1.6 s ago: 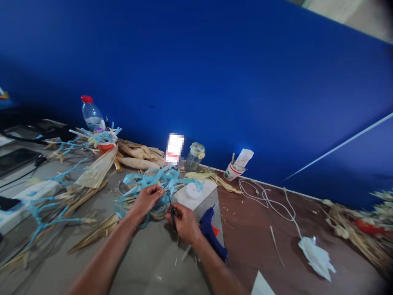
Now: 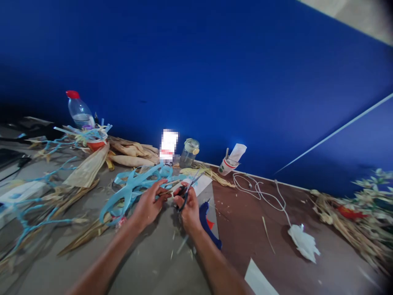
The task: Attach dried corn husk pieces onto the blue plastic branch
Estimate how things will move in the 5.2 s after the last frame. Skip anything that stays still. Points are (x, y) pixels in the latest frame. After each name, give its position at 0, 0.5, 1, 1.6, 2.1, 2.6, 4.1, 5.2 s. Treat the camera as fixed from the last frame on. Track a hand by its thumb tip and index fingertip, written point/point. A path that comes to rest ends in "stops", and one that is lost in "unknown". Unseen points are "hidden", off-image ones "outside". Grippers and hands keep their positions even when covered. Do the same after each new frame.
thin corn husk strip: (170, 189) (171, 197) (171, 196) (172, 197) (173, 197) (169, 195) (172, 198) (172, 198)
left hand: (170, 195)/(169, 182) (172, 195)/(172, 202) (168, 193)/(168, 198) (172, 194)/(169, 198) (173, 196)/(170, 199) (173, 193)/(168, 197) (174, 199)/(171, 198) (175, 200)/(171, 202)

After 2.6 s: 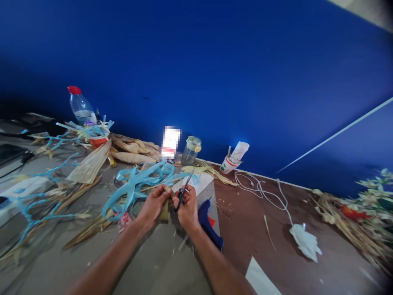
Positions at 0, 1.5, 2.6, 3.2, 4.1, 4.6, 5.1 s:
thin corn husk strip: (171, 192) (174, 195) (174, 195) (175, 196) (175, 196) (157, 180) (175, 192)
left hand: (175, 190)/(170, 194) (176, 196)/(173, 196) (177, 197)/(172, 199) (178, 198)/(172, 196) (174, 201)/(173, 203) (156, 178)/(153, 179) (170, 195)/(170, 196)
right hand: (173, 198)/(183, 188) (175, 196)/(182, 183) (175, 197)/(183, 185) (174, 197)/(183, 182) (176, 196)/(182, 185) (180, 193)/(188, 182) (180, 191)/(187, 182)

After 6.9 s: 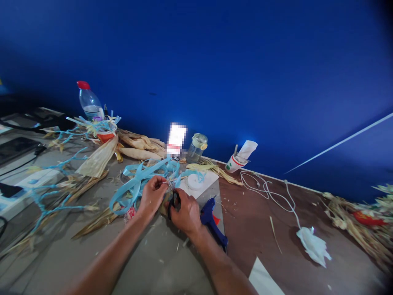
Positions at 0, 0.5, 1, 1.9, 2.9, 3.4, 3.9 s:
black-handled scissors: (174, 195) (177, 192) (176, 192) (182, 189) (182, 189) (171, 196) (174, 195)
thin corn husk strip: (170, 183) (170, 183) (172, 186) (171, 183) (161, 177) (168, 178) (171, 181)
left hand: (168, 183)/(167, 183) (168, 183)/(167, 184) (170, 185)/(170, 185) (169, 183)/(168, 185) (162, 178)/(160, 176) (166, 181)/(167, 180) (170, 184)/(171, 182)
right hand: (171, 204)/(173, 191) (173, 201)/(176, 189) (175, 202)/(174, 191) (176, 195)/(180, 186) (182, 198)/(186, 186) (171, 199)/(175, 198) (183, 190)/(180, 194)

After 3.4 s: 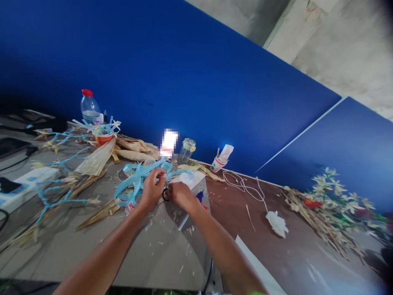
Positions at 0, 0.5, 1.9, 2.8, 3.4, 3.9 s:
black-handled scissors: (167, 190) (170, 188) (170, 188) (170, 188) (172, 185) (173, 183)
small corn husk piece: hidden hidden hidden (171, 194) (193, 176) (193, 175)
left hand: (164, 175)/(165, 175) (167, 178)/(167, 177) (170, 181)/(171, 180) (165, 175)/(164, 171) (179, 189)/(183, 189) (177, 198)/(180, 199)
right hand: (167, 192)/(170, 192) (178, 182)/(176, 187) (188, 178)/(185, 179) (174, 195)/(171, 197) (196, 174)/(193, 177) (195, 174)/(193, 177)

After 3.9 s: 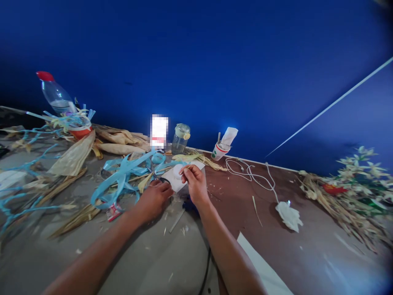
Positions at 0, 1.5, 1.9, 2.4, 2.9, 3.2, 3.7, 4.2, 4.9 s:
small corn husk piece: (182, 170) (179, 172) (180, 172) (177, 175) (179, 171) (172, 176) (184, 169) (174, 176) (176, 176)
left hand: (168, 196)/(173, 196) (163, 192)/(171, 191) (166, 192)/(168, 196) (165, 194)/(166, 197) (165, 182)/(166, 179) (167, 184)/(168, 182) (166, 186)/(168, 186) (165, 180)/(168, 182) (168, 186)/(166, 184)
right hand: (185, 169)/(183, 173) (181, 171)/(179, 175) (182, 170)/(180, 175) (179, 172)/(177, 177) (181, 171)/(180, 175) (175, 176)/(172, 177) (186, 169)/(183, 171) (176, 175)/(174, 176) (177, 173)/(175, 177)

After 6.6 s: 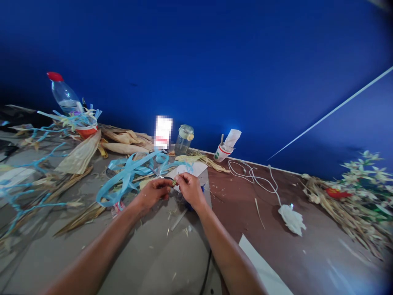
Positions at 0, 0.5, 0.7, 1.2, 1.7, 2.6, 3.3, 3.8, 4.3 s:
thin corn husk strip: (174, 184) (169, 181) (166, 182) (165, 174) stops
left hand: (174, 190)/(173, 185) (169, 183)/(169, 180) (168, 183)/(168, 180) (166, 180)/(165, 175) stops
right hand: (177, 176)/(176, 183) (174, 181)/(172, 180) (169, 192)/(167, 191) (173, 188)/(171, 190) (169, 195)/(168, 196) (170, 192)/(169, 192) (175, 185)/(172, 187) (171, 188)/(170, 190) (180, 193)/(176, 195)

